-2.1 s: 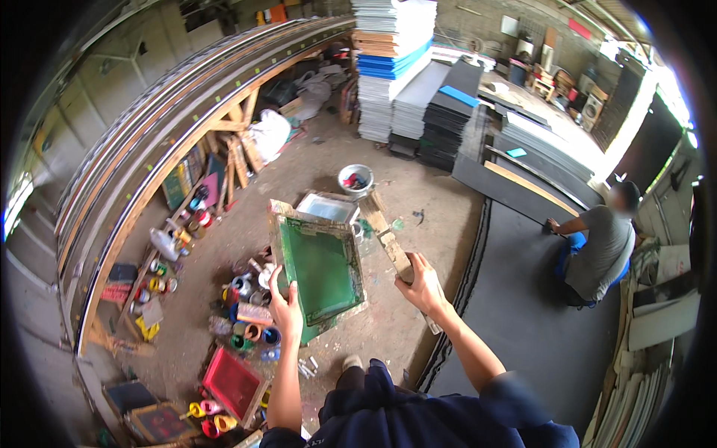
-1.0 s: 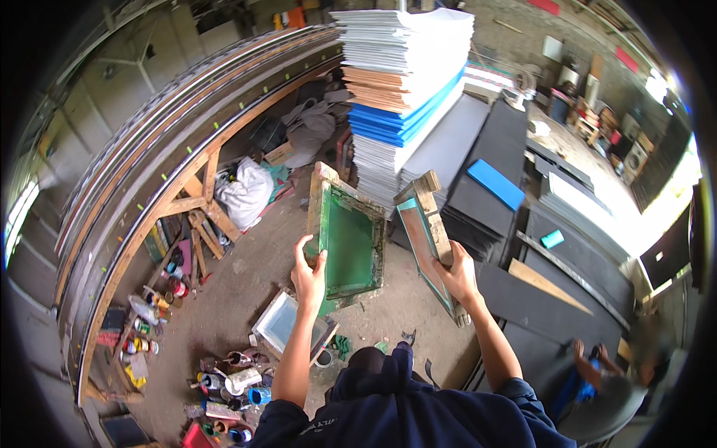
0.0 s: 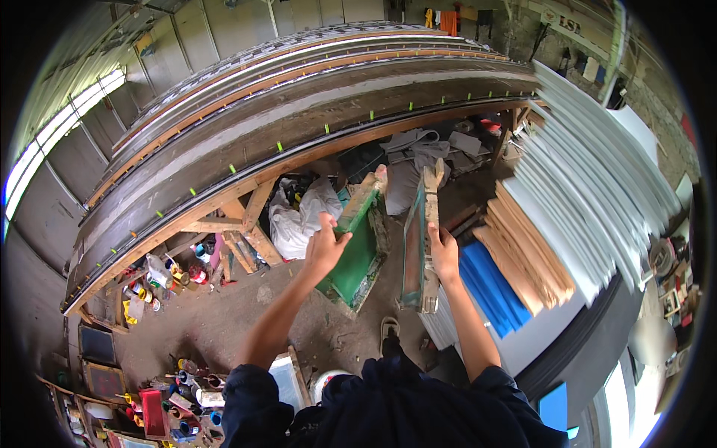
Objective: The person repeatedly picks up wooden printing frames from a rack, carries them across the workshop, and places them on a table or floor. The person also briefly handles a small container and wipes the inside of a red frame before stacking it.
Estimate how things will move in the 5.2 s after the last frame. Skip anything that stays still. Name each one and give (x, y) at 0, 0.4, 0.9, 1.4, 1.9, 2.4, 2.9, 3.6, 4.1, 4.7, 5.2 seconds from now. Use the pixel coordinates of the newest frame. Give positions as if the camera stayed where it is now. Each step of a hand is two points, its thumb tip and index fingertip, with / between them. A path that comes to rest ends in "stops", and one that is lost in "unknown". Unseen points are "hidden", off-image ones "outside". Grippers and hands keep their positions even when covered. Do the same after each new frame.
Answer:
wooden printing frame with green mesh: (356, 249) (374, 176) (421, 131) (479, 120) (521, 111) (550, 115) (573, 121) (605, 138) (632, 165) (638, 188) (620, 200)
wooden printing frame with teal-edged brown mesh: (421, 244) (424, 175) (446, 144) (495, 136) (533, 128) (560, 132) (582, 139) (607, 159) (626, 184) (621, 188) (607, 193)
left hand: (351, 236)/(333, 224) (376, 163)/(362, 153) (422, 129)/(417, 119) (477, 123)/(474, 115) (522, 113)/(519, 107) (551, 115)/(550, 108) (573, 123)/(572, 117) (608, 145)/(609, 142) (632, 172)/(635, 171) (637, 195)/(641, 197) (622, 208)/(624, 210)
right hand: (433, 226)/(434, 230) (430, 153)/(432, 163) (452, 130)/(457, 142) (494, 126)/(498, 134) (535, 121)/(539, 127) (564, 127)/(565, 133) (584, 134)/(585, 139) (614, 158)/(611, 161) (631, 181)/(629, 187) (623, 186)/(621, 188) (610, 192)/(606, 192)

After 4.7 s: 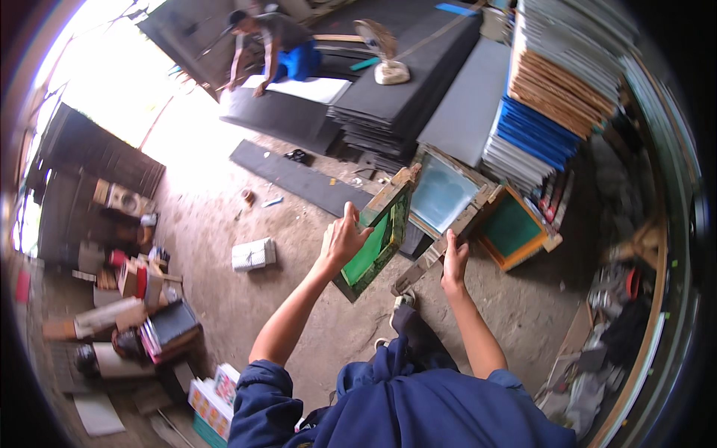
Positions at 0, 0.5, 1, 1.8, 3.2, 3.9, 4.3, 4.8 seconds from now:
wooden printing frame with green mesh: (373, 241) (442, 210) (448, 212) (467, 210) (471, 211) (471, 211) hidden hidden
wooden printing frame with teal-edged brown mesh: (448, 240) (460, 261) (451, 259) (458, 235) (463, 238) (463, 238) hidden hidden
left hand: (371, 231)/(354, 217) (418, 214)/(418, 199) (436, 213)/(435, 201) (455, 214)/(453, 207) (543, 287)/(544, 264) (586, 229)/(577, 217) (583, 187)/(576, 184) (590, 135)/(586, 134)
right hand: (452, 230)/(449, 235) (462, 254)/(464, 263) (453, 250)/(454, 261) (455, 220)/(460, 231) (556, 351)/(557, 351) (615, 277)/(613, 280) (617, 219)/(615, 222) (614, 150)/(612, 154)

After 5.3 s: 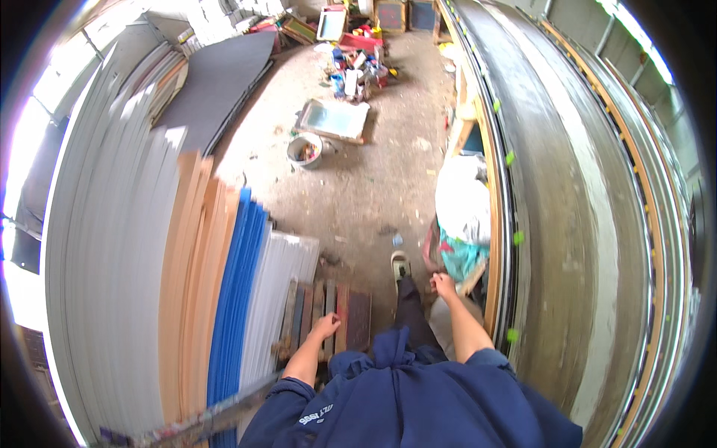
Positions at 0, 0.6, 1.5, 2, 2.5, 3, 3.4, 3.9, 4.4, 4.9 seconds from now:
left hand: (338, 324)/(334, 320) (305, 208)/(302, 210) (222, 182)/(223, 184) (217, 125)/(218, 126) (231, 91)/(232, 92) (243, 68)/(241, 70) (265, 45)/(264, 46) (286, 30)/(286, 30) (306, 23)/(307, 24) (320, 16)/(320, 16)
right hand: (430, 275)/(428, 283) (405, 179)/(404, 184) (265, 136)/(267, 138) (274, 107)/(275, 109) (272, 98)/(274, 102) (286, 53)/(288, 55) (302, 44)/(304, 47) (315, 35)/(316, 37) (323, 24)/(324, 27) (333, 21)/(336, 28)

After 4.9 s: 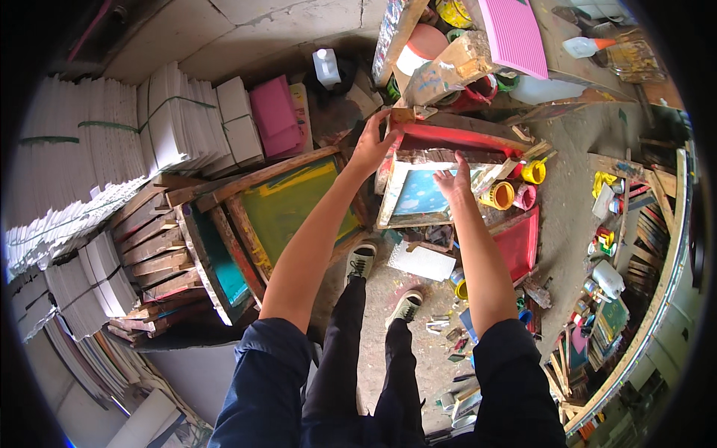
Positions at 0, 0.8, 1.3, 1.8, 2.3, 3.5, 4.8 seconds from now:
large wooden printing frame with red mesh: (454, 141) (468, 193) (470, 235) (496, 411) outside outside outside
wooden printing frame with light blue patterned mesh: (431, 193) (447, 247) (446, 282) (469, 412) outside outside outside
left hand: (399, 133)/(388, 111) (431, 193)/(420, 150) (455, 243)/(463, 220) (485, 418)/(503, 398) outside outside outside
right hand: (456, 150)/(455, 160) (463, 250)/(457, 245) (454, 302)/(461, 297) (459, 446)/(468, 437) outside outside outside

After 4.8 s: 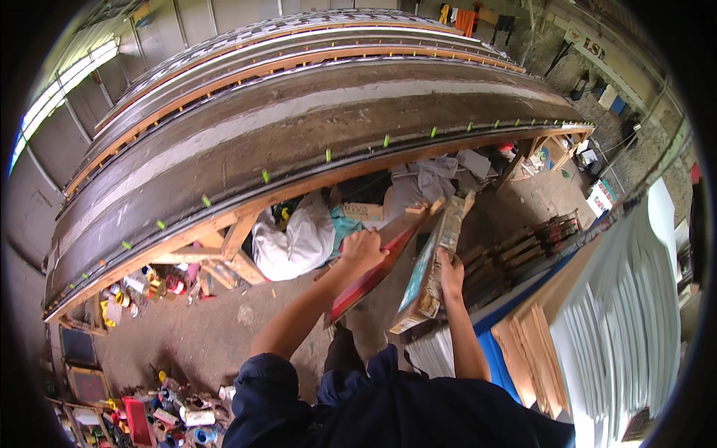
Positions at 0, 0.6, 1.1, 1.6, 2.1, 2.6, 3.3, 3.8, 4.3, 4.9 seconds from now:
large wooden printing frame with red mesh: (375, 265) (447, 187) (508, 159) (544, 157) (566, 155) (586, 158) (618, 194) (629, 221) (628, 229) (626, 249)
wooden printing frame with light blue patterned mesh: (431, 267) (479, 204) (525, 176) (553, 173) (574, 170) (594, 178) (619, 208) (628, 228) (617, 226) (601, 234)
left hand: (389, 252)/(373, 236) (471, 178)/(464, 164) (521, 154)/(517, 144) (552, 154)/(548, 148) (573, 153)/(571, 147) (595, 157)/(594, 153) (622, 196)/(624, 194) (629, 220)/(633, 225) (630, 230)/(632, 235) (627, 248)/(628, 253)
right hand: (442, 250)/(444, 254) (488, 188)/(491, 200) (531, 162)/(532, 173) (560, 164)/(560, 171) (579, 163)/(579, 169) (599, 171)/(598, 177) (624, 204)/(622, 209) (630, 225)/(627, 228) (621, 229)/(617, 230) (605, 236)/(603, 237)

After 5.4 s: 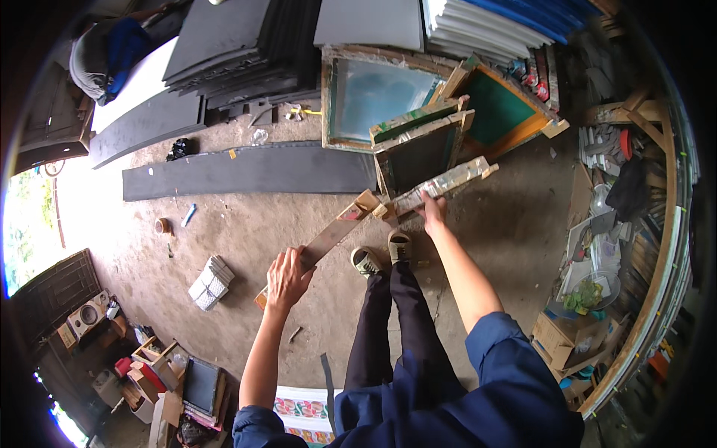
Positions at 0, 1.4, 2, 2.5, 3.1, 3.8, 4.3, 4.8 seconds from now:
large wooden printing frame with red mesh: (322, 245) (229, 265) (141, 258) (123, 205) (100, 193) (102, 184) (137, 189) (171, 189)
wooden printing frame with light blue patterned mesh: (435, 190) (404, 171) stops
left hand: (313, 271)/(302, 249) (236, 282)/(217, 268) (138, 276)/(127, 267) (121, 231)/(104, 227) (107, 204)/(110, 193) (82, 204)/(85, 210) (110, 204)/(118, 214) (151, 193)/(155, 202)
right hand: (422, 191)/(425, 190) (244, 250)/(219, 233) (155, 247)/(146, 238) (132, 204)/(120, 189) (90, 188)/(85, 171) (145, 201)/(168, 185) (173, 201)/(181, 197) (196, 205)/(205, 203)

